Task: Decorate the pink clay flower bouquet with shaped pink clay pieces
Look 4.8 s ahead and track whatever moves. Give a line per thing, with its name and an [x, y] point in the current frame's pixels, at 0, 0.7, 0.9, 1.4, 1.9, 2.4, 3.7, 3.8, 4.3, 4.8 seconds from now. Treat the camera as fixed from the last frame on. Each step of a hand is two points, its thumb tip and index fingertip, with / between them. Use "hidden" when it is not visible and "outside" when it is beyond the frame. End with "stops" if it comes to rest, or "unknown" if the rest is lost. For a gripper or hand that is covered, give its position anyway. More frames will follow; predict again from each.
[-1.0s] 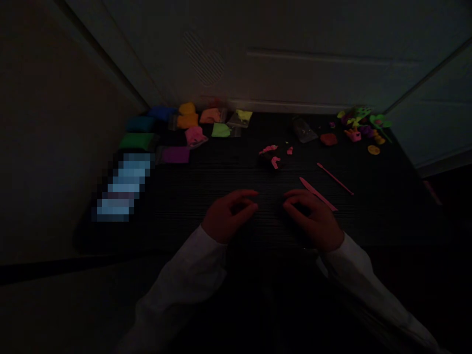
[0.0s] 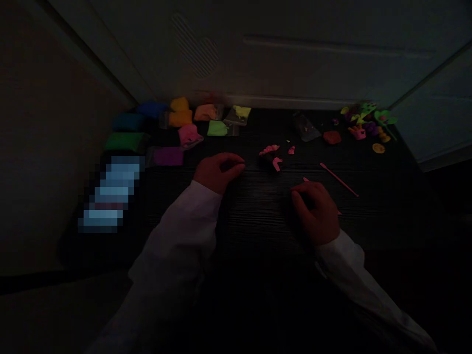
small black clay piece: [291, 193] [277, 203] [277, 203] [289, 206] [287, 205] [283, 217] [284, 206] [280, 202] [279, 201] [264, 200]
black clay lump: [244, 163] [273, 200] [274, 200] [263, 183] [239, 144] [240, 150] hidden hidden hidden hidden
left hand: [246, 169]/[245, 165] [275, 208]/[277, 195] [273, 204]/[276, 195] [262, 187]/[262, 180] [238, 151]/[238, 143] [239, 156]/[238, 147] [251, 177]/[252, 173] [270, 197]/[273, 197] [274, 200]/[270, 198] [263, 203]/[262, 197]
right hand: [295, 196]/[290, 191] [281, 212]/[276, 204] [282, 215]/[278, 211] [294, 210]/[291, 208] [291, 211]/[291, 200] [284, 215]/[288, 214] [287, 209]/[285, 205] [289, 209]/[285, 205] [291, 206]/[282, 199] [297, 200]/[290, 193]

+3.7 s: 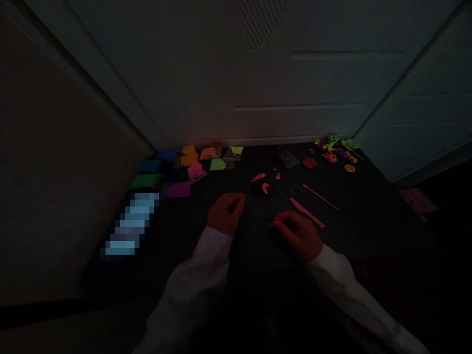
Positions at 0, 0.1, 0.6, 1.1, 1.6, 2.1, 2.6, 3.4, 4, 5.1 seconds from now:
small black clay piece: [274, 222] [269, 219] [269, 218] [258, 219] [255, 219] [258, 225] [259, 227] hidden hidden [250, 219]
left hand: [245, 201]/[246, 197] [261, 216]/[264, 216] [265, 218]/[262, 217] [256, 222]/[256, 217] [253, 218]/[254, 220] [257, 223]/[255, 230] [259, 228]/[260, 225] [265, 255]/[259, 229] [260, 251]/[254, 228] [249, 222]/[246, 219]
right hand: [276, 224]/[275, 222] [277, 224]/[274, 221] [278, 222]/[270, 217] [283, 216]/[277, 211] [297, 210]/[305, 190] [307, 209]/[340, 188] [299, 209]/[316, 187] [294, 212]/[304, 190] [292, 212]/[301, 191] [292, 212]/[297, 194]

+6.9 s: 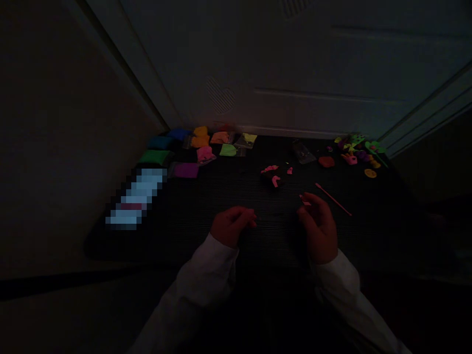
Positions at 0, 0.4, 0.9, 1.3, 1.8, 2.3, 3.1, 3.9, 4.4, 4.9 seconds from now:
small black clay piece: [255, 216] [257, 216] [261, 212] [255, 207] [257, 217] [269, 224] [270, 223] [262, 234] [267, 222] [269, 224]
left hand: [254, 212]/[254, 218] [253, 211]/[255, 217] [260, 220]/[259, 210] [251, 209]/[255, 202] [258, 215]/[254, 226] [268, 230]/[271, 227] [256, 223]/[261, 219] [254, 221]/[258, 218] [254, 221]/[257, 218] [263, 227]/[267, 225]
right hand: [302, 210]/[306, 195] [301, 210]/[305, 195] [301, 210]/[304, 196] [300, 210]/[304, 195] [298, 209]/[303, 195] [298, 210]/[301, 195] [277, 245]/[270, 225] [270, 253]/[263, 232] [272, 248]/[267, 223] [290, 228]/[283, 214]

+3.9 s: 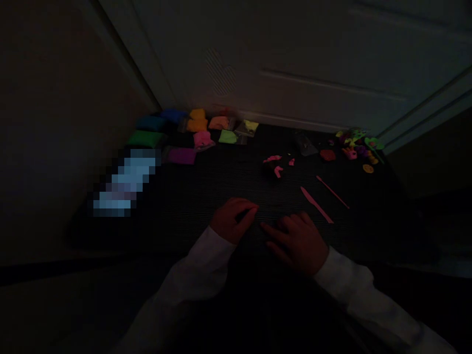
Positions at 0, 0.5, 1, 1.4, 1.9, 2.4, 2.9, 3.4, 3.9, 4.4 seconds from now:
small black clay piece: [262, 224] [267, 213] [269, 214] [271, 214] [279, 205] [274, 196] [270, 196] [274, 205] [274, 207] [274, 210]
left hand: [255, 212]/[258, 208] [255, 211]/[258, 208] [263, 218]/[267, 215] [266, 221]/[268, 216] [275, 208]/[276, 208] [270, 202]/[275, 193] [267, 198]/[264, 192] [274, 206]/[268, 205] [273, 201]/[273, 208] [272, 200]/[271, 202]
right hand: [270, 243]/[263, 223] [272, 238]/[267, 214] [291, 218]/[284, 205] [298, 214]/[289, 204] [291, 212]/[285, 200] [300, 208]/[293, 198] [298, 208]/[291, 200] [279, 218]/[277, 198] [279, 214]/[275, 207] [278, 214]/[278, 213]

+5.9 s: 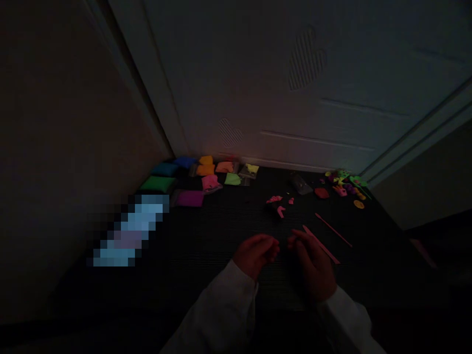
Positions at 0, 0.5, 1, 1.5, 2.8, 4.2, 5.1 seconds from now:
small black clay piece: [288, 243] [294, 256] hidden hidden [278, 259] hidden hidden
left hand: [275, 238]/[276, 243] [276, 240]/[281, 246] [254, 231]/[260, 240] [256, 231]/[258, 236] stops
right hand: [297, 244]/[291, 235] [294, 254]/[299, 258] unknown

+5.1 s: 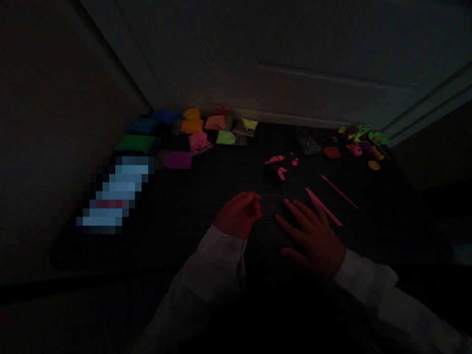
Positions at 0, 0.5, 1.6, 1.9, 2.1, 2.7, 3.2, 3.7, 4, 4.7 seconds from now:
left hand: [254, 195]/[256, 197] [255, 195]/[257, 197] [254, 195]/[256, 196] [254, 195]/[256, 196] [254, 195]/[257, 196] [254, 194]/[257, 196] [255, 195]/[257, 196] [254, 194]/[257, 196] [260, 196]/[262, 199] [278, 216]/[282, 212]
right hand: [283, 253]/[275, 220] [283, 248]/[275, 218] [279, 256]/[268, 224] [278, 256]/[267, 224] [282, 237]/[277, 208] [277, 244]/[274, 211] [277, 245]/[273, 213] [294, 225]/[287, 205] [296, 218]/[287, 208] [286, 226]/[283, 202]

